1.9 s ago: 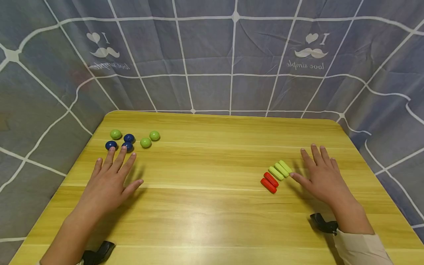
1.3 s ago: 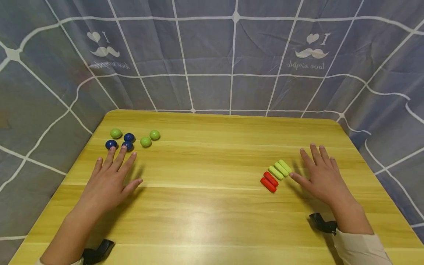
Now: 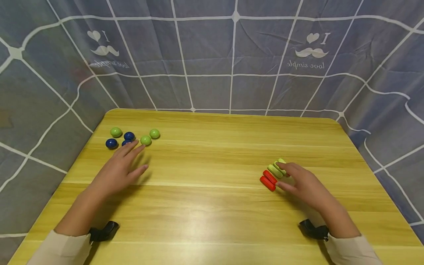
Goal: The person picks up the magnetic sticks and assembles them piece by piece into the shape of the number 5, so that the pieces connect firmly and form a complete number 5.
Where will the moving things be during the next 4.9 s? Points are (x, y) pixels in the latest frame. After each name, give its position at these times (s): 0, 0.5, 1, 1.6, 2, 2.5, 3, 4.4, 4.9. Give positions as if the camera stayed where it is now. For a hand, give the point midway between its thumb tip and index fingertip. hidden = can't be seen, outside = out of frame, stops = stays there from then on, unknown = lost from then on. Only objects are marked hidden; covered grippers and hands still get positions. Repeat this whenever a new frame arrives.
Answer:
green magnetic ball: (146, 140) (146, 140) (146, 140) (146, 140) (147, 144) (149, 149) (152, 154) (162, 154) (165, 156)
red magnetic stick: (268, 183) (268, 183) (268, 183) (268, 183) (268, 185) (268, 187) (269, 188) (265, 183) (259, 180)
left hand: (143, 157) (146, 148) (151, 147) (149, 145) (148, 145) (149, 148) (152, 153) (162, 154) (166, 156)
right hand: (275, 175) (270, 184) (267, 187) (265, 188) (265, 190) (264, 191) (265, 192) (261, 186) (254, 182)

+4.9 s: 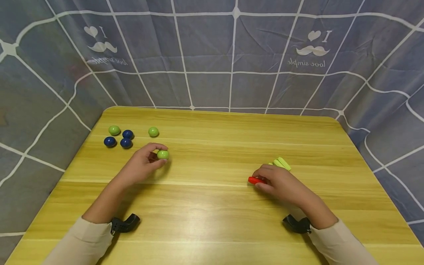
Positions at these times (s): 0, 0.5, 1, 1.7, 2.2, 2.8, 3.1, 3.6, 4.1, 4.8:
green magnetic ball: (163, 155) (172, 157) (184, 167) (195, 177) (200, 179) (203, 181) (203, 181) (202, 182) stops
red magnetic stick: (257, 181) (246, 178) (238, 179) (225, 177) (219, 180) (218, 181) (218, 181) (217, 182) (218, 186) (216, 186)
left hand: (164, 155) (170, 156) (183, 167) (196, 180) (200, 182) (202, 184) stops
right hand: (252, 183) (241, 181) (233, 182) (220, 180) (214, 182) (213, 183) (213, 184) (212, 185) (213, 188) (209, 179)

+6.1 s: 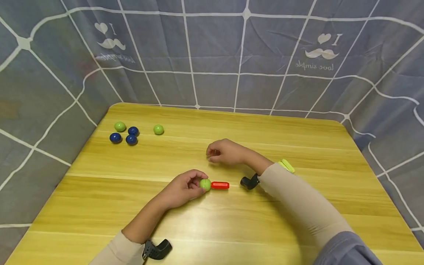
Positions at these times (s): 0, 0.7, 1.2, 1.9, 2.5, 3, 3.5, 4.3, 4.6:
red magnetic stick: (220, 185) (220, 185) (219, 185) (220, 186) (220, 185) (220, 184) (219, 181) (211, 179) (208, 180)
right hand: (206, 160) (222, 182) (222, 188) (222, 189) (223, 188) (223, 187) (220, 182) (208, 180) (205, 182)

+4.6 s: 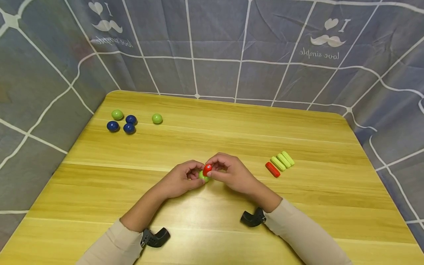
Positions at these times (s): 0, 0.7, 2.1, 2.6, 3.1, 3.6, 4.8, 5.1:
green magnetic ball: (203, 176) (204, 176) (207, 173) (209, 171) (223, 169) (235, 170) stops
red magnetic stick: (207, 169) (207, 169) (203, 164) (202, 162) (213, 161) (223, 164) stops
left hand: (203, 177) (204, 177) (204, 175) (204, 173) (201, 173) (170, 142) (158, 117) (165, 119)
right hand: (204, 172) (205, 171) (207, 172) (206, 172) (220, 169) (232, 170) stops

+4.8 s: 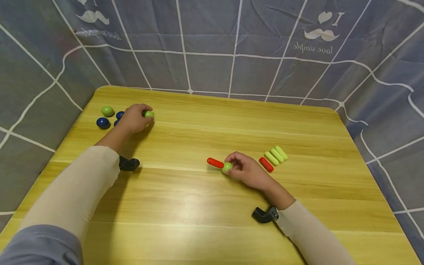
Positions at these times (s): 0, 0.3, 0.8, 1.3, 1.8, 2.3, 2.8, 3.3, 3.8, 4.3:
green magnetic ball: (150, 115) (155, 116) (174, 139) (192, 160) (195, 170) (196, 171) (197, 172) (197, 172) (197, 170) (200, 158)
red magnetic stick: (215, 163) (216, 163) (216, 163) (215, 164) (212, 170) (211, 171) (212, 172) (212, 172) (212, 171) (215, 160)
left hand: (149, 113) (156, 115) (177, 138) (191, 159) (195, 170) (196, 171) (196, 171) (196, 171) (197, 170) (200, 158)

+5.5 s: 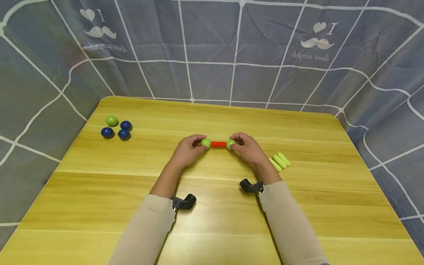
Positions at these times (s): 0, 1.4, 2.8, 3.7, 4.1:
red magnetic stick: (269, 172) (269, 172) (263, 172) (245, 159) (231, 158)
right hand: (228, 143) (257, 149) (260, 173) (242, 158) (228, 157)

